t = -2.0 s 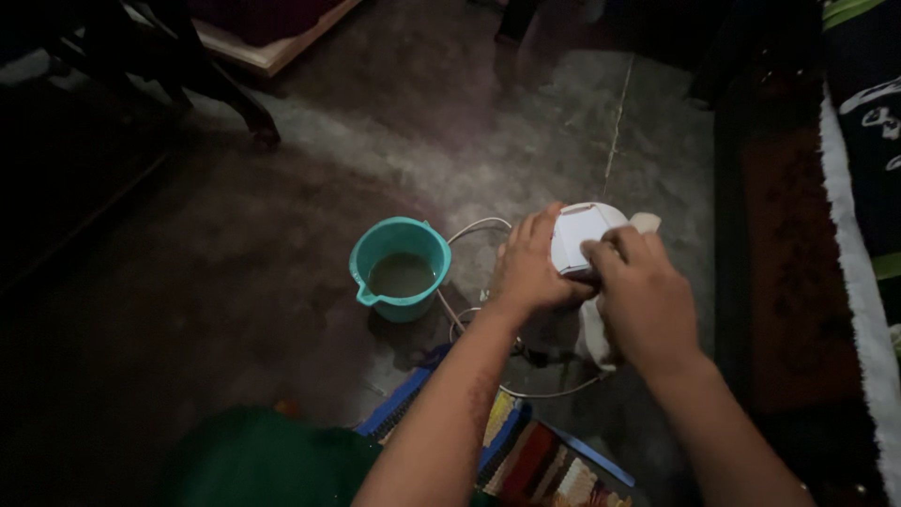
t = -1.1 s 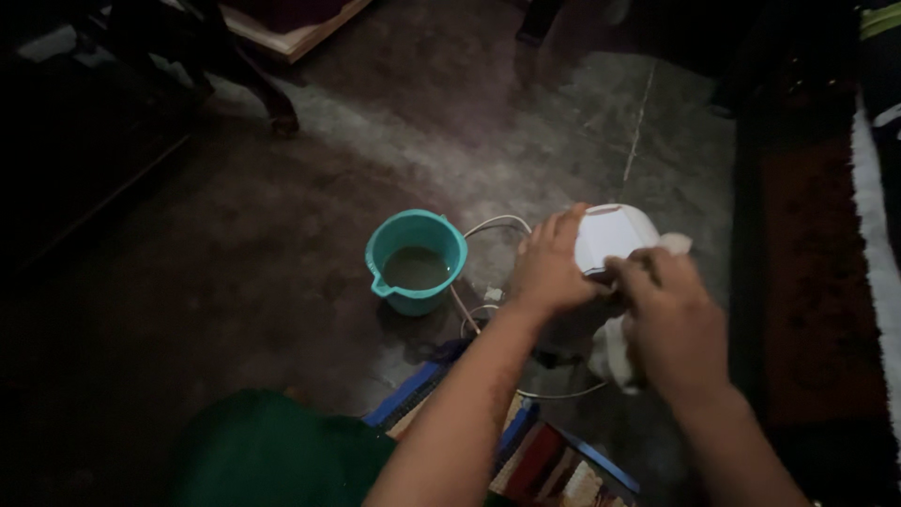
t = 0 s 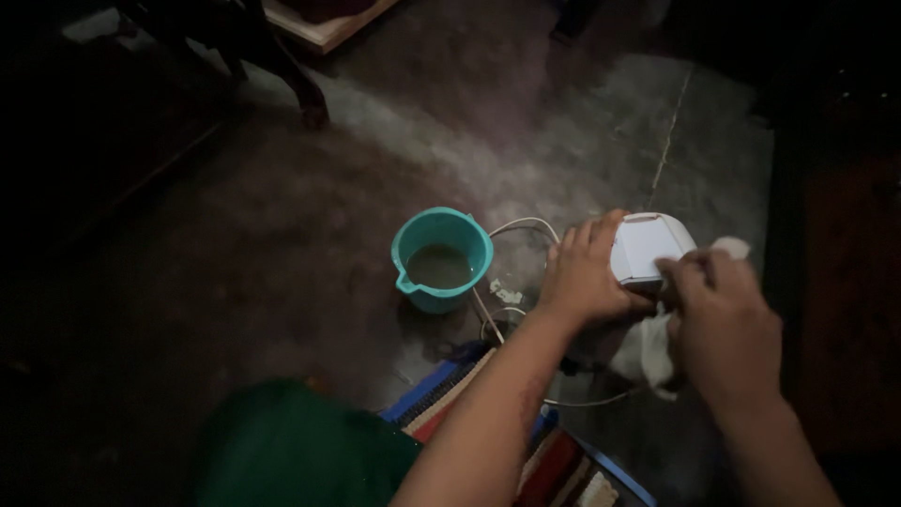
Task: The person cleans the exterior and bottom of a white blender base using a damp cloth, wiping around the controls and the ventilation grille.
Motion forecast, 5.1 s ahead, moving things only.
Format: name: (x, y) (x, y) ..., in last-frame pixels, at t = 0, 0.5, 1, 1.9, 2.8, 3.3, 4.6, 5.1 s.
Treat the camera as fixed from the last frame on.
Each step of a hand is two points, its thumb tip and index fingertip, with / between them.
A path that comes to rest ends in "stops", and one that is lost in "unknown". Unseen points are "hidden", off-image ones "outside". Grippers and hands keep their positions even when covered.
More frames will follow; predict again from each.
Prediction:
beige cleaning cloth: (660, 324) (661, 319) (656, 325) (669, 305) (653, 289) (665, 269) (676, 317) (666, 288)
left hand: (648, 305)/(618, 211) (645, 308)/(618, 212) (648, 297)/(629, 208) (645, 302)/(623, 213) (637, 288)/(628, 211) (648, 308)/(623, 214) stops
right hand: (680, 304)/(664, 268) (673, 289)/(668, 256) (656, 332)/(643, 283) (662, 307)/(649, 270) (638, 252)/(634, 235) (650, 230)/(652, 216) (668, 284)/(663, 264) (661, 244)/(656, 234)

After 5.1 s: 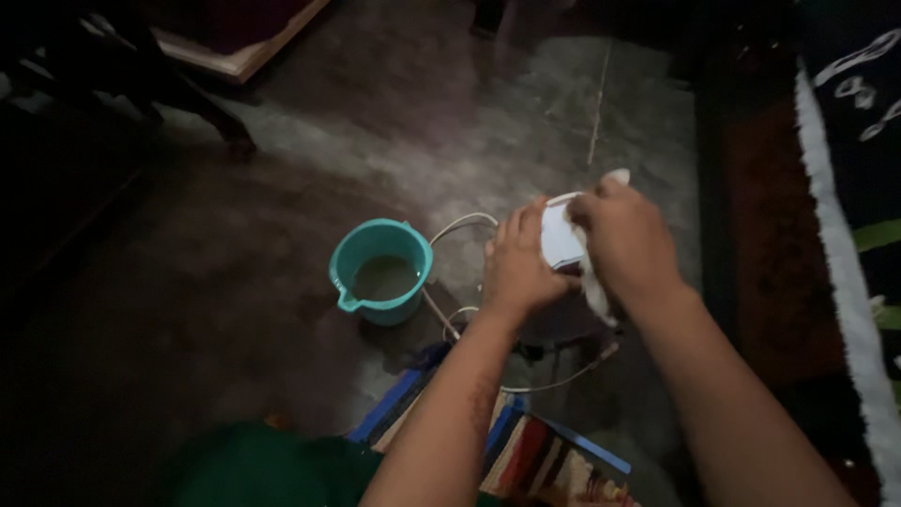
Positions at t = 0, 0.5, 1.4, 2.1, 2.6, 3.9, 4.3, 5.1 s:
white blender base: (566, 259) (570, 259) (553, 259) (554, 259) (545, 267) (558, 257) (569, 257) (568, 267)
beige cleaning cloth: (591, 261) (621, 258) (586, 222) (587, 235) (570, 207) (590, 222) (611, 254) (645, 243)
left hand: (578, 284)/(540, 197) (591, 268)/(542, 193) (579, 283)/(539, 200) (573, 277)/(532, 196) (564, 264)/(534, 195) (570, 252)/(542, 188) (583, 268)/(546, 197) (576, 287)/(539, 203)
right hand: (579, 219)/(574, 210) (629, 182)/(625, 168) (571, 258)/(564, 242) (594, 285)/(569, 248) (555, 247)/(542, 225) (557, 260)/(551, 237) (598, 289)/(581, 258) (611, 278)/(597, 247)

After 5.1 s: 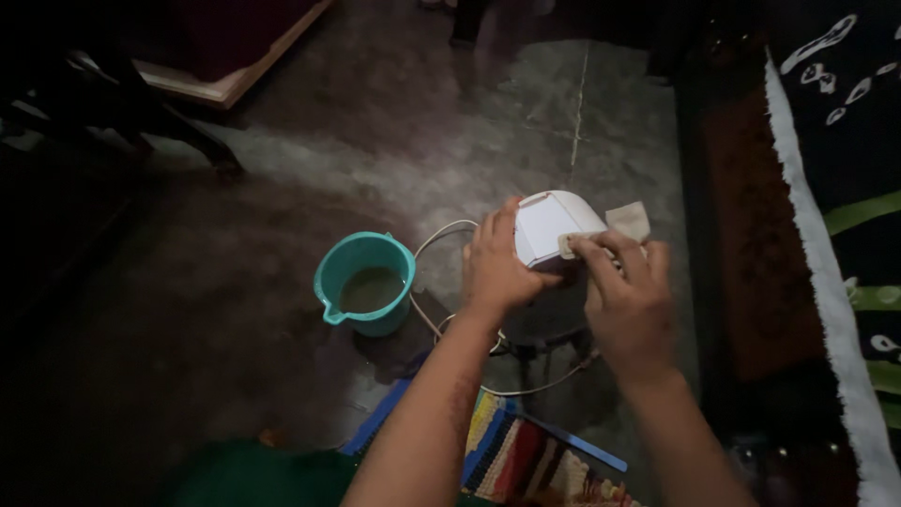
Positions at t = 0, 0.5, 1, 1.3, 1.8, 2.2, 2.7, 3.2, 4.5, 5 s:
white blender base: (549, 261) (550, 264) (553, 265) (554, 267) (545, 265) (560, 268) (564, 265) (552, 267) (548, 263) (567, 272)
beige cleaning cloth: (615, 231) (644, 231) (631, 224) (616, 212) (598, 204) (618, 245) (605, 237) (569, 195) (589, 194) (618, 218)
left hand: (559, 279)/(515, 200) (561, 281)/(510, 196) (564, 279)/(512, 197) (561, 279)/(512, 199) (548, 271)/(512, 204) (547, 274)/(509, 203) (555, 275)/(525, 193) (557, 273)/(526, 184) (557, 270)/(533, 188) (584, 285)/(546, 187)
right hand: (587, 268)/(570, 239) (614, 260)/(604, 235) (618, 244)/(606, 220) (609, 218)/(598, 204) (585, 218)/(582, 207) (610, 242)/(609, 237) (603, 230)/(600, 230) (556, 204)/(553, 200) (564, 223)/(566, 208) (604, 231)/(603, 219)

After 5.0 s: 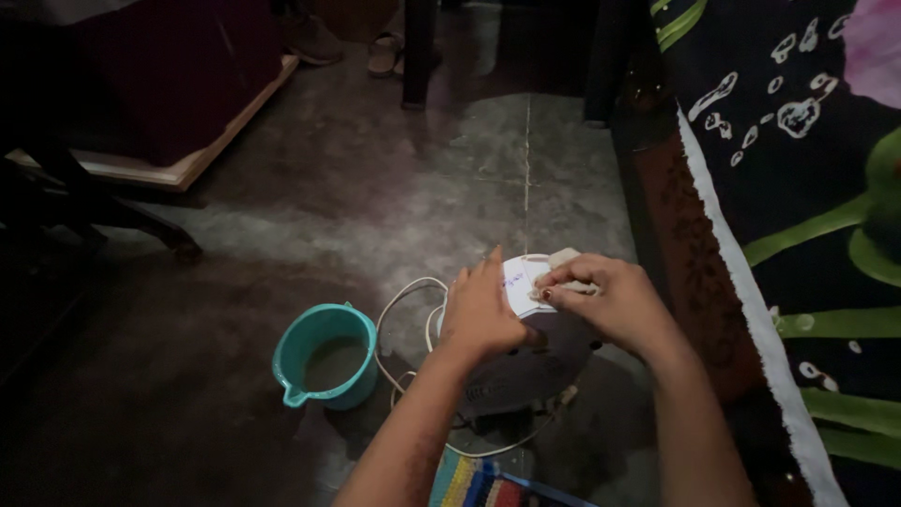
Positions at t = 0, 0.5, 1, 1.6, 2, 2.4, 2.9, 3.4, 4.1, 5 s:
white blender base: (524, 328) (532, 332) (533, 331) (520, 329) (517, 322) (516, 311) (516, 303) stops
beige cleaning cloth: (562, 273) (581, 286) (592, 285) (574, 309) (555, 329) (540, 323) (498, 351) (525, 318) (525, 322) (532, 307)
left hand: (541, 340)/(494, 247) (540, 318)/(515, 240) (560, 312)/(564, 251) (571, 288)/(544, 240) (561, 282)/(535, 232) (551, 270)/(523, 224) (536, 253)/(512, 216) (530, 257)/(503, 218) stops
right hand: (550, 288)/(548, 275) (569, 301)/(568, 286) (586, 293)/(590, 284) (547, 330)/(564, 310) (525, 351)/(541, 332) (512, 353)/(514, 325) (493, 379)/(486, 368) (494, 345)/(490, 310) (492, 349)/(495, 313) (499, 331)/(504, 300)

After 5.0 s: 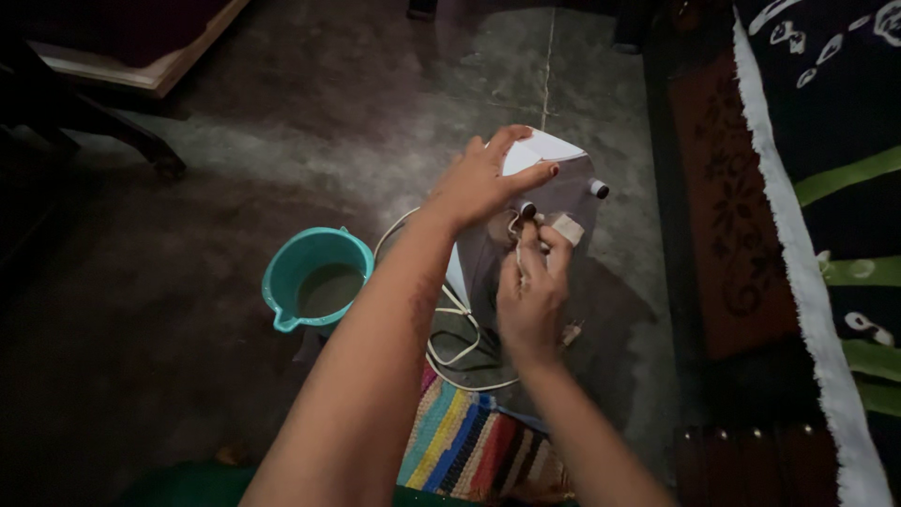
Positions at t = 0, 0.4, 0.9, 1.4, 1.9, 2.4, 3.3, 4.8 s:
white blender base: (528, 227) (524, 221) (523, 221) (528, 223) (525, 227) (523, 221) (530, 216) (513, 276)
beige cleaning cloth: (549, 232) (543, 231) (539, 228) (494, 269) (530, 253) (552, 242) (568, 291) (585, 313)
left hand: (553, 174)/(524, 130) (548, 168)/(517, 124) (546, 170)/(516, 126) (548, 169)/(521, 124) (542, 173)/(518, 127) (540, 168)/(517, 121) (542, 217)/(519, 143) (470, 366)/(504, 340)
right hand: (510, 257)/(519, 223) (502, 256)/(511, 215) (502, 254)/(506, 217) (486, 306)/(478, 273) (518, 302)/(505, 276) (514, 273)/(534, 238) (591, 251)/(569, 267) (583, 289)/(571, 278)

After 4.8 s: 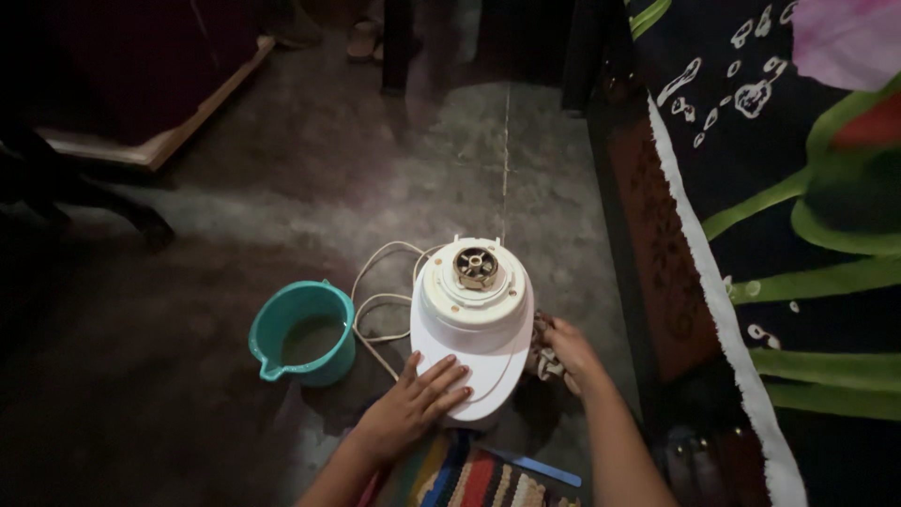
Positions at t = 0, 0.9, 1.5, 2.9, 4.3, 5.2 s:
beige cleaning cloth: (546, 355) (519, 335) (376, 322) (543, 275) (521, 262) (439, 264)
left hand: (439, 412)/(468, 383) (483, 413)/(405, 318) (462, 377)/(434, 336) (518, 361)/(420, 314) (511, 361)/(419, 315) (510, 359)/(431, 306)
right hand: (542, 332)/(531, 323) (505, 375)/(505, 345) (398, 354)/(376, 323) (535, 299)/(541, 273) (538, 241)/(521, 248) (453, 332)/(441, 323)

